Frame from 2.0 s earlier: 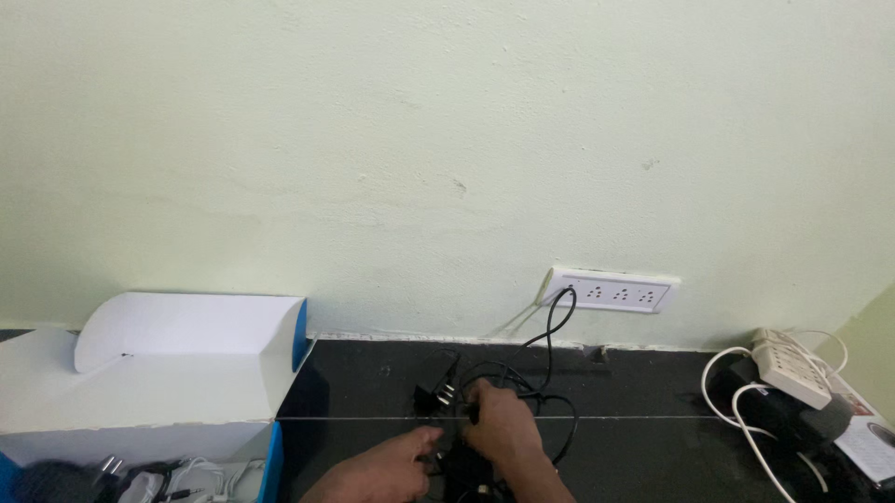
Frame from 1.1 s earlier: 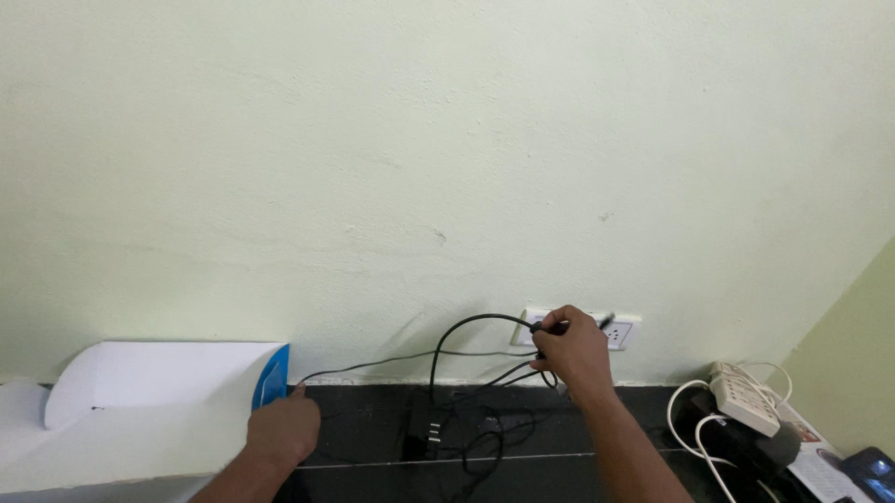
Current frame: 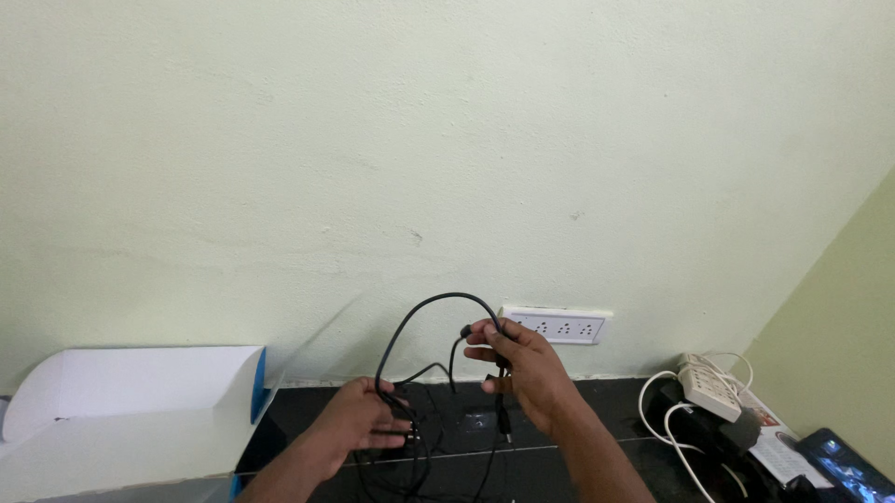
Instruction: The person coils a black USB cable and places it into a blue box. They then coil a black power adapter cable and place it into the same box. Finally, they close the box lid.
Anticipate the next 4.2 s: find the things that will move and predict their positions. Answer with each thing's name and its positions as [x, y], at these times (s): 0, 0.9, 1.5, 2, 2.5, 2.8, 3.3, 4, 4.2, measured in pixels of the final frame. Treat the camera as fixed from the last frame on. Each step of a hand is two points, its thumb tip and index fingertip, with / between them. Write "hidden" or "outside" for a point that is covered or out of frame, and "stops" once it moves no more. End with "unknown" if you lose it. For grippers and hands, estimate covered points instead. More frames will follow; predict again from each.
black USB cable: [441, 356] [410, 348] [400, 325] [379, 312] [412, 321] [419, 324] [378, 324] [391, 357] [409, 358]
left hand: [396, 399]/[389, 391] [394, 322]/[405, 322] [396, 268]/[405, 281] [345, 265]/[348, 275] [397, 359]/[384, 356] [410, 366]/[401, 365] [369, 312]/[362, 324] [340, 314]/[370, 355] [344, 359]/[393, 412]
right hand: [496, 327]/[477, 338] [465, 406]/[478, 383] [417, 367]/[434, 328] [419, 360]/[420, 364] [449, 284]/[411, 294] [468, 287]/[412, 312] [438, 315]/[421, 327] [436, 351]/[418, 346] [450, 362]/[431, 357]

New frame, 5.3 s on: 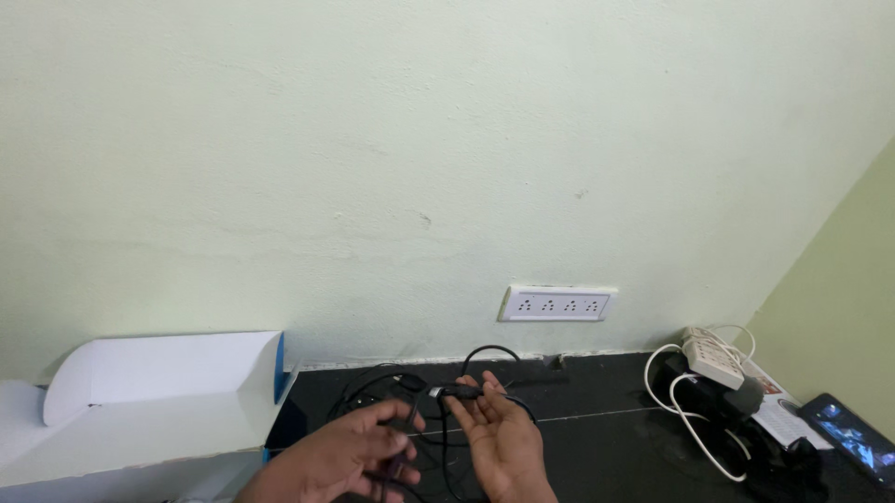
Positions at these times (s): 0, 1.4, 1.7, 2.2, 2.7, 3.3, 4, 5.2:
black USB cable: [454, 412] [401, 390] [353, 396] [400, 367] [388, 337] [335, 333] [327, 371] [377, 391]
left hand: [407, 430]/[420, 429] [353, 302]/[400, 306] [347, 349]/[350, 301] [370, 296]/[387, 362] [357, 289]/[407, 317] [323, 282]/[312, 314] [321, 325]/[336, 338] [377, 372]/[403, 396]
right hand: [495, 389]/[485, 377] [389, 397]/[408, 348] [362, 429]/[362, 423] [394, 327]/[397, 319] [410, 284]/[416, 282] [362, 377]/[347, 383] [375, 422]/[365, 411] [397, 365]/[403, 352]

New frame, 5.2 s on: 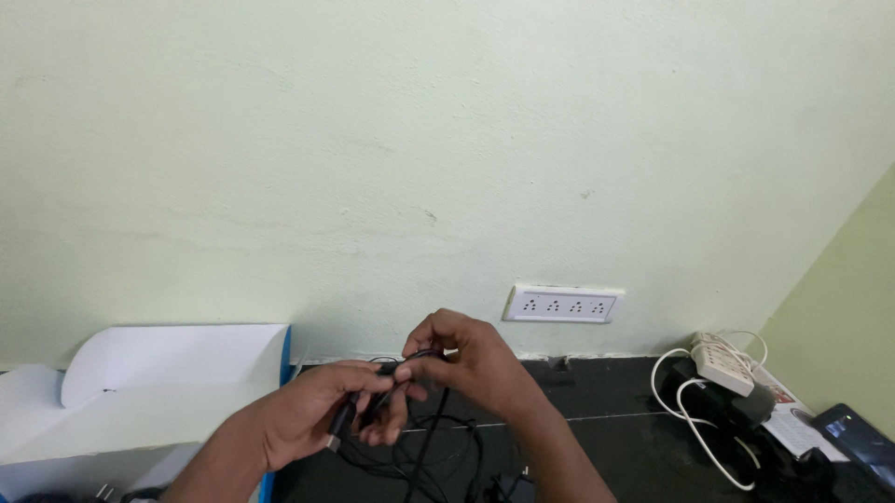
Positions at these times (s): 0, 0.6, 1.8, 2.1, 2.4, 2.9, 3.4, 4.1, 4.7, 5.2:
black USB cable: [385, 391] [346, 330] [330, 294] [319, 292] [348, 300] [372, 371] [355, 288] [399, 369] [380, 321] [377, 371]
left hand: [386, 372]/[411, 397] [351, 296]/[371, 295] [308, 257]/[328, 248] [338, 291]/[342, 273] [370, 303]/[351, 318] [386, 321]/[398, 376] [366, 271]/[381, 277] [413, 320]/[429, 380] [392, 292]/[417, 314] [403, 343]/[392, 377]
right hand: [405, 366]/[411, 353] [371, 402]/[353, 388] [353, 377]/[356, 335] [355, 407]/[357, 340] [405, 359]/[387, 330] [463, 312]/[458, 313] [387, 402]/[377, 406] [430, 337]/[437, 334] [390, 406]/[382, 380] [419, 398]/[405, 383]

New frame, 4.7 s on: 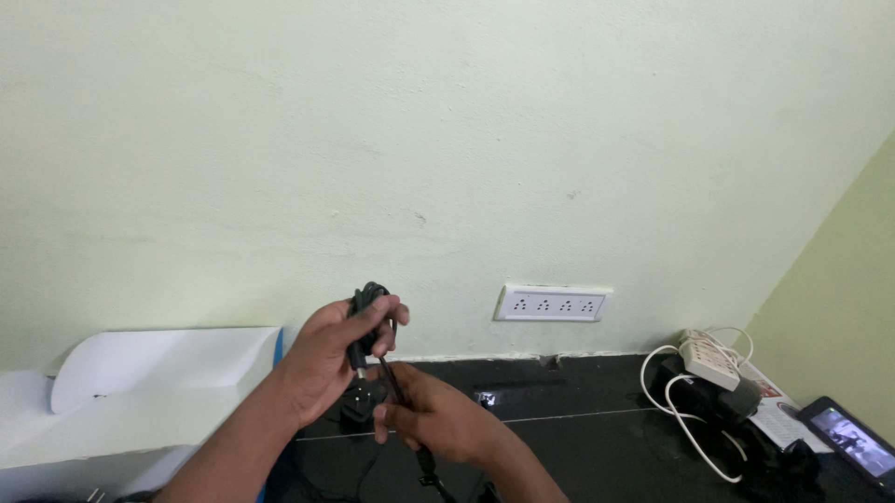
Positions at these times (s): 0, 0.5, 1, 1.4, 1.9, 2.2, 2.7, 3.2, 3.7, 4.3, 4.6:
black USB cable: [369, 321] [366, 371] [393, 408] [387, 379] [385, 386] [387, 398] [378, 386] [390, 382] [381, 394] [388, 391] [392, 389]
left hand: [381, 292]/[406, 314] [392, 343]/[382, 377] [382, 330]/[416, 414] [377, 328]/[392, 370] [387, 365]/[379, 370] [386, 367]/[390, 379] [371, 347]/[376, 365] [383, 346]/[390, 360] [370, 363]/[386, 351] [388, 373]/[355, 348] [397, 386]/[391, 373]
right hand: [379, 406]/[372, 380] [407, 397]/[394, 382] [392, 350]/[391, 371] [417, 320]/[391, 348] [425, 327]/[414, 351] [440, 326]/[427, 326] [429, 375]/[408, 363] [417, 389]/[402, 368] [416, 401]/[401, 392] [398, 412]/[414, 377] [421, 411]/[414, 388]

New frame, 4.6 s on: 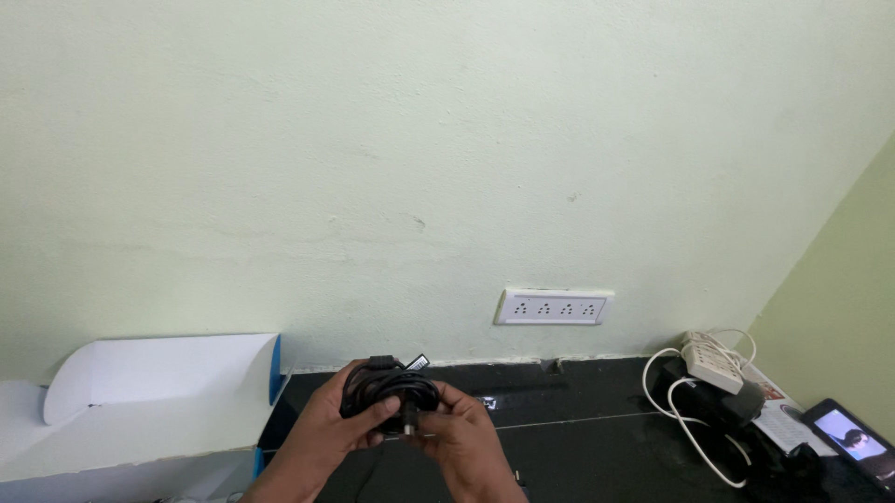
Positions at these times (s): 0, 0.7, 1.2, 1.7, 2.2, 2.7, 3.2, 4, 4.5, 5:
black USB cable: [389, 394] [352, 400] [368, 424] [361, 389] [343, 391] [227, 413] [170, 481] outside outside outside
left hand: [394, 392]/[388, 378] [351, 385]/[357, 394] [377, 416]/[377, 418] [355, 371]/[369, 387] [334, 387]/[333, 383] [226, 393]/[224, 393] [186, 471]/outside [204, 501]/outside [202, 502]/outside [261, 412]/[262, 412]
right hand: [419, 416]/[411, 393] [403, 384]/[413, 394] [444, 382]/[438, 388] [395, 376]/[387, 390] [367, 395]/[380, 382] [291, 405]/[291, 393] [226, 477]/[246, 450] outside/[233, 492] outside/[248, 501] [335, 430]/[338, 407]

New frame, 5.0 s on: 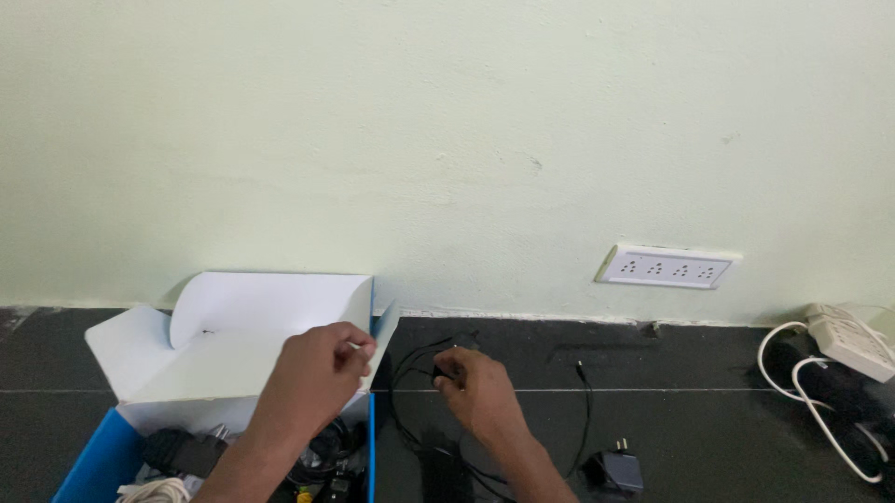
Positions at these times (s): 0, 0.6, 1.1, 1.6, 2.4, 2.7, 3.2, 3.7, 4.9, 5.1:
black power adapter with thin cord: [446, 372] [472, 369] [472, 350] [476, 317] [514, 292] [465, 307] [463, 399] [459, 434] outside outside
left hand: [370, 356]/[368, 356] [420, 369]/[418, 340] [456, 326]/[422, 333] [440, 321]/[423, 325] [449, 302]/[442, 322] [394, 310]/[406, 340] [409, 363]/[383, 366] [416, 386]/[432, 398] [493, 411]/[484, 387] [517, 438]/[517, 397]
right hand: [436, 379]/[437, 357] [458, 392]/[462, 354] [470, 372]/[466, 349] [515, 343]/[514, 340] [481, 387]/[449, 357] [502, 381]/[490, 404] [506, 342]/[498, 347] [490, 405]/[465, 390] [557, 426]/[565, 418] [578, 390]/[563, 384]

